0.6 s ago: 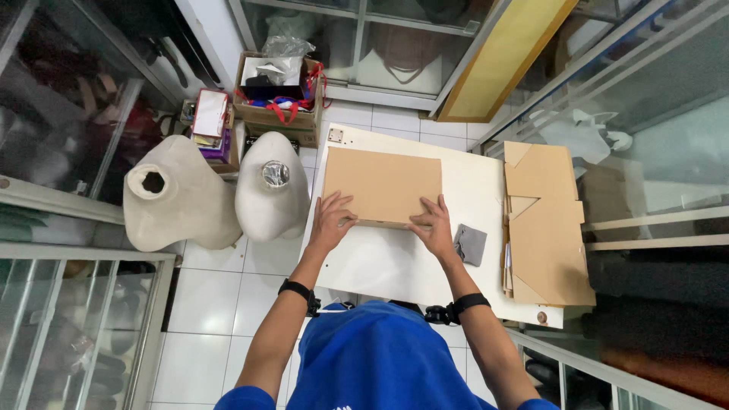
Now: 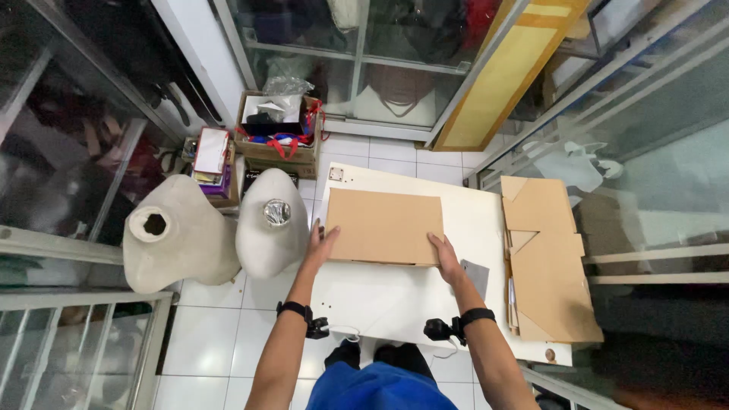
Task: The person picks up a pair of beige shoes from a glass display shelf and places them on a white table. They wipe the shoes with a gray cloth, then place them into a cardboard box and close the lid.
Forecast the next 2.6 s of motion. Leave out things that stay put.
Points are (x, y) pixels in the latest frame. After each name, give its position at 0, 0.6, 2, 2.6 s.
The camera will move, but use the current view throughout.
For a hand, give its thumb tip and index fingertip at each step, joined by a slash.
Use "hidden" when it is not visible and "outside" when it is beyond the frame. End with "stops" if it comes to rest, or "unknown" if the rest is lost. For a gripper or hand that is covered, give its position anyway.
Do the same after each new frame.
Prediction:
closed brown cardboard shoe box: (384, 228) (389, 225) outside outside
left hand: (338, 229)/(318, 219) (344, 224)/(335, 207) outside outside
right hand: (430, 233)/(430, 231) (445, 229)/(433, 230) outside outside

